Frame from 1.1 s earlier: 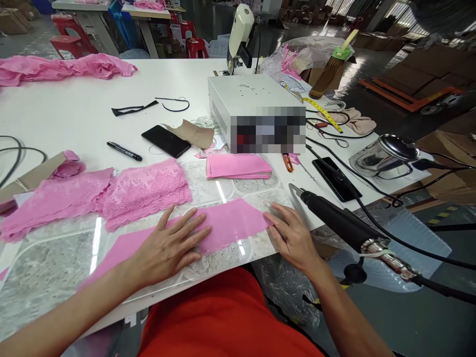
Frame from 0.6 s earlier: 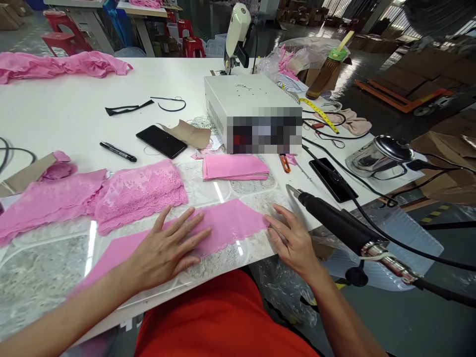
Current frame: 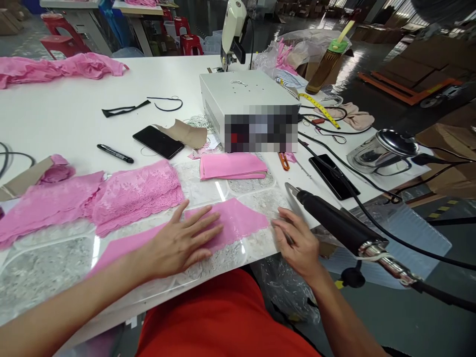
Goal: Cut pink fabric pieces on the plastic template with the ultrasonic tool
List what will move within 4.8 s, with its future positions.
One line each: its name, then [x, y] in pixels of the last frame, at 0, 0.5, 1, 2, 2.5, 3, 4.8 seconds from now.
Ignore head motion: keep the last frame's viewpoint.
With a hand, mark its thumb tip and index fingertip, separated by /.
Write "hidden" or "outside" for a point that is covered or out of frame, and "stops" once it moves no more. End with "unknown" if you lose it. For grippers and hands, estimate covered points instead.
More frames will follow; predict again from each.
black handheld ultrasonic cutting tool: [341, 223] [340, 223] [361, 216] [378, 237] [382, 238] [379, 237] [302, 249]
left hand: [212, 252]/[225, 228] [247, 232]/[263, 226] [248, 235]/[263, 227] [250, 236]/[264, 229] [249, 236]/[264, 228] [250, 236]/[264, 228] [181, 272]/[202, 257]
right hand: [279, 230]/[272, 222] [303, 214]/[336, 194] [325, 199]/[348, 186] [341, 224]/[338, 220] [342, 226]/[342, 217] [341, 229]/[342, 217] [299, 253]/[297, 232]

